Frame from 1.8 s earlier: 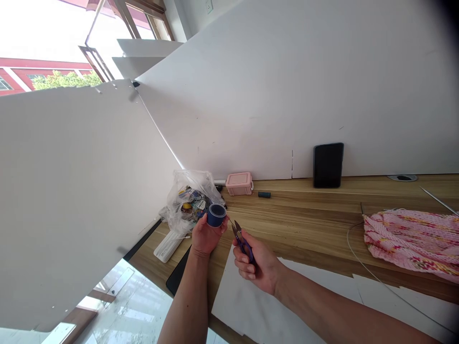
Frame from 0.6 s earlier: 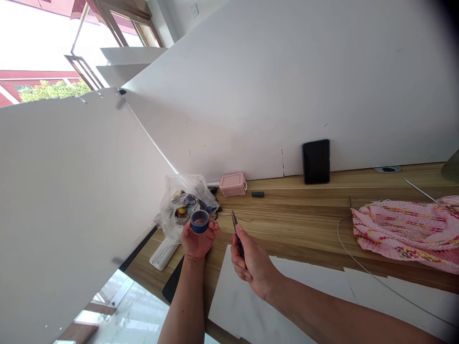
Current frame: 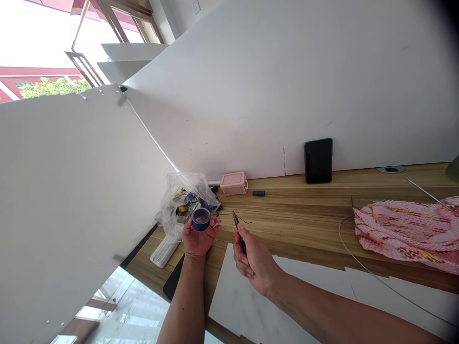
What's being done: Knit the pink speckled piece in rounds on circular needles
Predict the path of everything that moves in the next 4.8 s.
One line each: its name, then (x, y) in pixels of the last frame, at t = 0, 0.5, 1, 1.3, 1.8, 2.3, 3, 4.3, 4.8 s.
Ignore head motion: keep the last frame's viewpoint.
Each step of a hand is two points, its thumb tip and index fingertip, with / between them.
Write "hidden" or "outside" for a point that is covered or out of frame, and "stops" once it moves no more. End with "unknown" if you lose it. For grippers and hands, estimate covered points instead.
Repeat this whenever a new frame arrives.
blue spool of cord: (201, 220) (201, 219) (218, 221) (221, 226) (221, 231) (216, 214) (201, 211) (208, 213) (210, 215)
purple-handled thread snips: (240, 234) (240, 233) (249, 221) (248, 224) (247, 225) (259, 215) (267, 211) (234, 253) (233, 252)
thin dark cut cord pieces: (244, 221) (243, 223) (240, 239) (239, 238) (238, 238) (242, 234) (246, 234) (243, 238) (247, 236)
left hand: (193, 218)/(206, 216) (194, 218)/(207, 217) (209, 220)/(219, 218) (215, 219)/(225, 218) (214, 221)/(226, 222) (211, 214)/(212, 207) (195, 212)/(198, 210) (203, 214)/(211, 211) (205, 216)/(213, 212)
right hand: (238, 223)/(238, 243) (239, 225)/(240, 243) (238, 217)/(243, 230) (233, 224)/(242, 234) (233, 224)/(243, 235) (243, 215)/(250, 228) (258, 205)/(258, 221) (231, 238)/(226, 257) (230, 234)/(224, 252)

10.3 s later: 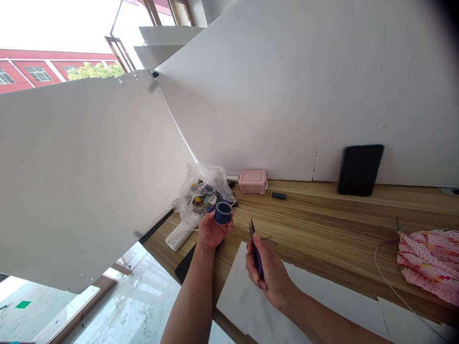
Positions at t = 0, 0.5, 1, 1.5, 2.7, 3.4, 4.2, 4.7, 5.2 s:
blue spool of cord: (223, 213) (226, 220) (237, 226) (236, 240) (235, 238) (239, 237) (237, 236) (231, 234) (233, 232)
purple-handled thread snips: (255, 248) (256, 246) (256, 246) (255, 245) (253, 244) (253, 245) (258, 243) (261, 232) (263, 231)
thin dark cut cord pieces: (264, 238) (263, 234) (262, 232) (259, 233) (252, 228) (249, 228) (247, 228) (250, 234) (254, 238)
left hand: (217, 212)/(228, 211) (220, 215)/(233, 215) (234, 216)/(245, 222) (245, 226)/(251, 223) (244, 223)/(243, 225) (250, 226)/(246, 227) (246, 223)/(245, 226) (232, 212)/(243, 205) (232, 208)/(248, 220)
right hand: (254, 231)/(248, 253) (255, 230)/(251, 250) (253, 229)/(251, 249) (250, 230)/(250, 250) (252, 228)/(248, 249) (248, 229)/(249, 250) (253, 228)/(253, 248) (249, 229)/(255, 233) (252, 233)/(261, 241)

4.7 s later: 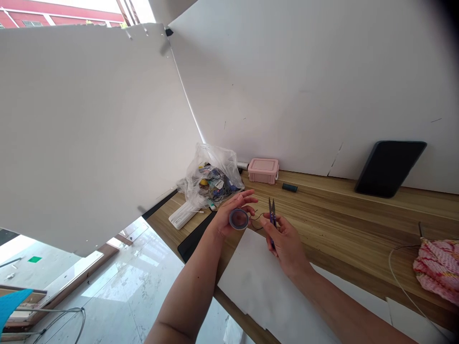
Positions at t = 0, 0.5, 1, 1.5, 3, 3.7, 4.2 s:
blue spool of cord: (239, 219) (241, 217) (232, 213) (234, 203) (232, 200) (236, 205) (233, 211)
purple-handled thread snips: (273, 221) (274, 220) (290, 214) (293, 216) (263, 236) stops
thin dark cut cord pieces: (260, 222) (263, 226) (267, 228) (267, 227) (265, 220) (258, 220) (270, 222)
left hand: (244, 197)/(254, 192) (241, 194)/(258, 207) (231, 192)/(246, 200) (235, 200)/(241, 193) (227, 186)/(240, 197) (230, 189)/(246, 206) (222, 193)/(244, 217)
right hand: (261, 216)/(264, 221) (262, 220)/(270, 229) (277, 214)/(286, 226) (280, 214)/(288, 223) (259, 217)/(252, 236) (258, 216)/(255, 235) (257, 219)/(252, 239)

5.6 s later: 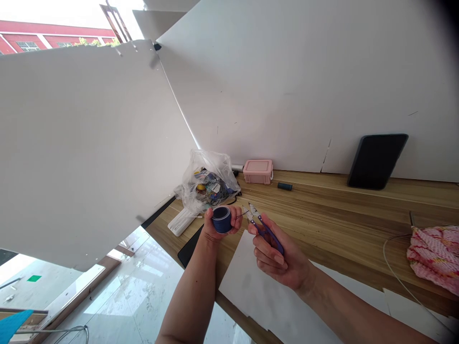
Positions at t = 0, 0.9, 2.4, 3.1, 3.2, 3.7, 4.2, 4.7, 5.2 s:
blue spool of cord: (222, 219) (227, 220) (230, 223) (237, 222) (236, 221) (243, 221) (242, 218) (229, 206) (230, 206)
purple-handled thread snips: (263, 229) (264, 232) (262, 241) (283, 220) (287, 212) (282, 197) (277, 205) (257, 221) (307, 202)
thin dark cut cord pieces: (245, 213) (248, 212) (246, 219) (255, 229) (256, 229) (264, 228) (265, 230) (255, 228) (305, 210)
left hand: (208, 208)/(231, 225) (217, 209)/(237, 225) (222, 214)/(241, 228) (240, 214)/(250, 225) (235, 209)/(247, 223) (244, 208)/(254, 222) (240, 204)/(252, 218) (222, 192)/(236, 203) (220, 193)/(238, 202)
right hand: (262, 215)/(255, 234) (262, 214)/(258, 240) (257, 222)/(259, 252) (275, 204)/(280, 230) (279, 197)/(282, 222) (270, 201)/(280, 212) (268, 212)/(272, 216) (257, 225)/(256, 222) (306, 205)/(308, 210)

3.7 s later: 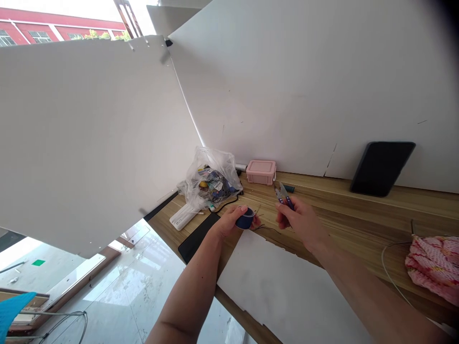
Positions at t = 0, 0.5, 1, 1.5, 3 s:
blue spool of cord: (245, 219) (244, 216) (231, 203) (233, 203) (230, 222)
purple-handled thread snips: (284, 198) (279, 205) (258, 220) (309, 204) hidden
thin dark cut cord pieces: (265, 226) (266, 229) (255, 227) (306, 211) (307, 218)
left hand: (247, 206)/(255, 220) (243, 202)/(253, 217) (225, 190)/(239, 201) (223, 190)/(240, 200) (195, 191)/(193, 182)
right hand: (272, 201)/(282, 212) (269, 211)/(273, 216) (257, 224)/(256, 221) (307, 207)/(309, 212) (232, 215)/(234, 224)

